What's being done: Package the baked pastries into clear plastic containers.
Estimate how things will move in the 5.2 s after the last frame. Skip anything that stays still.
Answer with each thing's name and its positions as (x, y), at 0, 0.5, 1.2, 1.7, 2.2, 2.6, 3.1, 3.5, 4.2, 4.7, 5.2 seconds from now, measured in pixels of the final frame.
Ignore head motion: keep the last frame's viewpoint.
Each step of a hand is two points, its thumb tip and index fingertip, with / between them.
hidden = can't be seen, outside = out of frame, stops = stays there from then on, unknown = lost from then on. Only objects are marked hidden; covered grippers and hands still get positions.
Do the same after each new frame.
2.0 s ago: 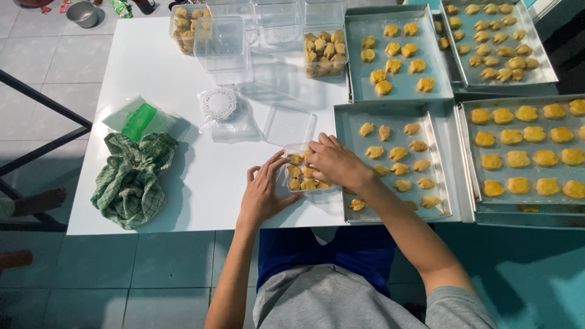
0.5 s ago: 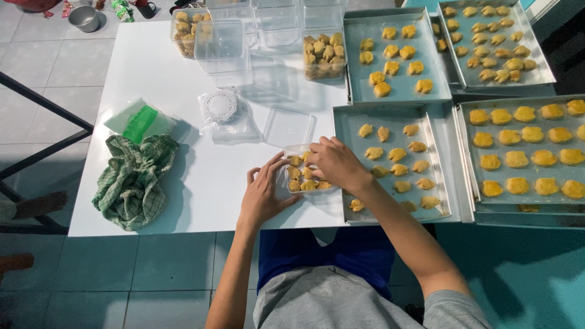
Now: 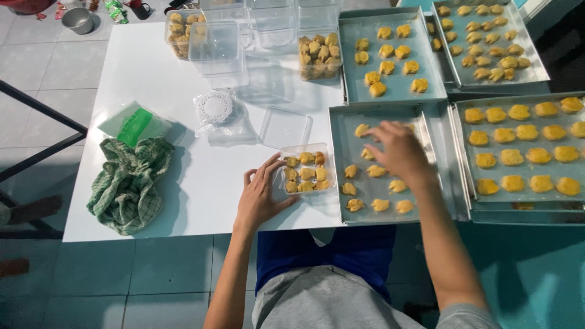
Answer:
small golden baked pastry: (350, 171) (350, 171) (355, 157) (356, 152) (327, 169) (329, 174) (328, 177) (326, 175) (330, 170) stops
small golden baked pastry: (348, 188) (348, 188) (348, 188) (348, 188) (348, 188) (348, 188) hidden hidden (353, 178) (337, 157) (313, 167)
left hand: (296, 202)/(285, 162) (285, 181)/(268, 151) (296, 99)/(301, 113) (293, 107)/(294, 118) (313, 134)/(308, 131) stops
right hand: (367, 149)/(367, 138) (383, 173)/(383, 161) (358, 162)/(358, 152) (357, 157)/(356, 147) (329, 174)/(328, 168) (329, 178)/(328, 170) (324, 183)/(332, 173) (324, 181)/(331, 168) (355, 179)/(355, 170) (337, 159)/(334, 145) (306, 171)/(311, 163)

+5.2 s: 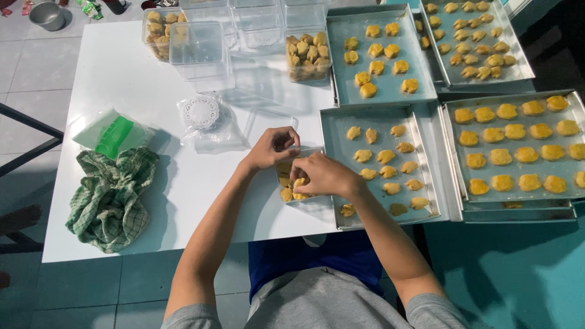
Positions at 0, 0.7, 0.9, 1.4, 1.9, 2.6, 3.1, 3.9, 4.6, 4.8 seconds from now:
small golden baked pastry: (347, 210) (347, 210) (347, 210) (347, 210) (349, 207) (347, 199) (345, 195) (287, 186) (285, 190) (285, 190)
right hand: (293, 192)/(297, 183) (296, 196)/(296, 193) (295, 195)/(295, 193) (317, 176)/(311, 168) (352, 214)/(347, 202) (349, 207)/(345, 190) (345, 206)/(341, 186) (289, 197)/(285, 183) (337, 174)/(326, 165) (383, 190)/(377, 174)

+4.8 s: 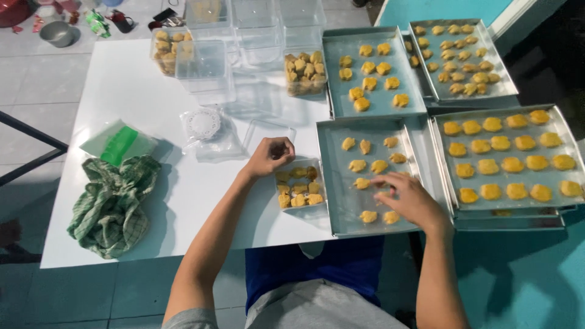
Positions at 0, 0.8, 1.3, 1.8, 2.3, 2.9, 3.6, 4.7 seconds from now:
small golden baked pastry: (368, 217) (365, 211) (356, 215) (295, 193) (291, 180) hidden hidden hidden
right hand: (378, 201)/(372, 185) (368, 221)/(363, 206) (358, 221)/(355, 210) (298, 201)/(292, 186) (289, 189)/(297, 173) (281, 188)/(295, 185) (280, 189)/(292, 181) (283, 192)/(282, 183)

